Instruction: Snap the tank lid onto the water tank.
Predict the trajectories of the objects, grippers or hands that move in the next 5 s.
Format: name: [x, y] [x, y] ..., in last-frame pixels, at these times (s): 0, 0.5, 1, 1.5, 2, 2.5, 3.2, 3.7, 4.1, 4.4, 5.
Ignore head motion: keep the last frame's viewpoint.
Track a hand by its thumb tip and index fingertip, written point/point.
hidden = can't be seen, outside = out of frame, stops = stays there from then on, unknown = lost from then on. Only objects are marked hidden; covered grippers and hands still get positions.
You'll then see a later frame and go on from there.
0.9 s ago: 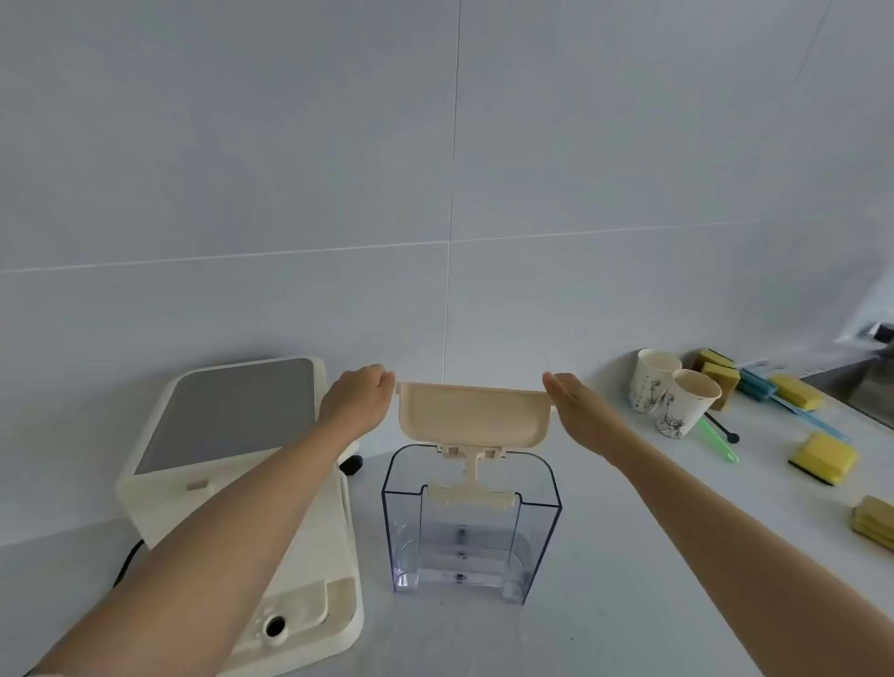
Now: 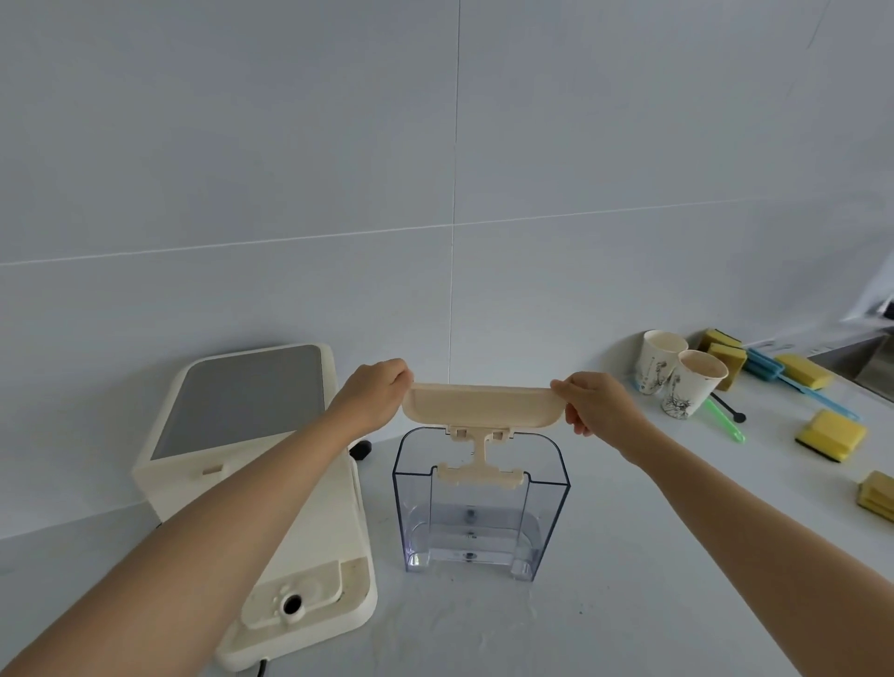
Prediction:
cream tank lid: [483, 406] [483, 439] [484, 456] [483, 453] [479, 453] [483, 468] [480, 471] [485, 474] [482, 470] stops
clear plastic water tank: [478, 514] [478, 514] [478, 514] [478, 514] [479, 521] [484, 541] [471, 569] [472, 589] [487, 547] [476, 529] [477, 536]
left hand: [402, 368]/[409, 389] [403, 414]/[404, 418] [405, 444]/[400, 441] [402, 446]/[396, 434] [433, 452]/[383, 455] [437, 418]/[442, 426] [473, 425]/[445, 410] [526, 527]/[477, 460] [479, 526]/[458, 487] [449, 497]/[443, 440] [429, 489]/[434, 429]
right hand: [553, 383]/[562, 409] [560, 433]/[550, 449] [555, 456]/[543, 443] [548, 450]/[547, 432] [515, 434]/[512, 446] [501, 488]/[516, 505] [499, 442]/[532, 437] [445, 431]/[443, 414] [471, 424]/[480, 419] [498, 430]/[506, 420] [526, 449]/[518, 439]

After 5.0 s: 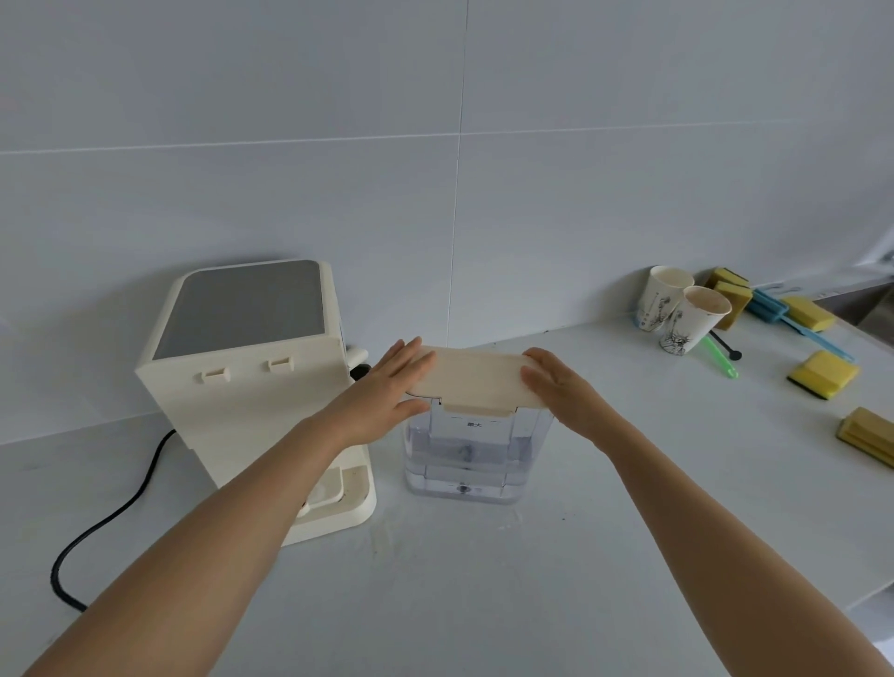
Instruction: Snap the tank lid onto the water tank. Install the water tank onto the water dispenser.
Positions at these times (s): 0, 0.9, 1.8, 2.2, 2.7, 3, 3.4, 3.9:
cream tank lid: [476, 380] [480, 378] [379, 327] [268, 314] [227, 321] [233, 332] [242, 347] [253, 369]
clear plastic water tank: [471, 447] [473, 446] [382, 419] [271, 415] [235, 421] [240, 429] [249, 440] [259, 457]
left hand: [426, 400]/[433, 345] [440, 440]/[422, 384] [339, 427]/[332, 374] [229, 423]/[226, 373] [184, 426]/[182, 377] [188, 437]/[193, 392] [197, 451]/[193, 404] [206, 471]/[205, 414]
right hand: [523, 366]/[516, 358] [504, 452]/[530, 388] [428, 413]/[439, 339] [340, 400]/[342, 333] [289, 416]/[305, 332] [284, 427]/[307, 344] [295, 436]/[313, 353] [301, 454]/[316, 373]

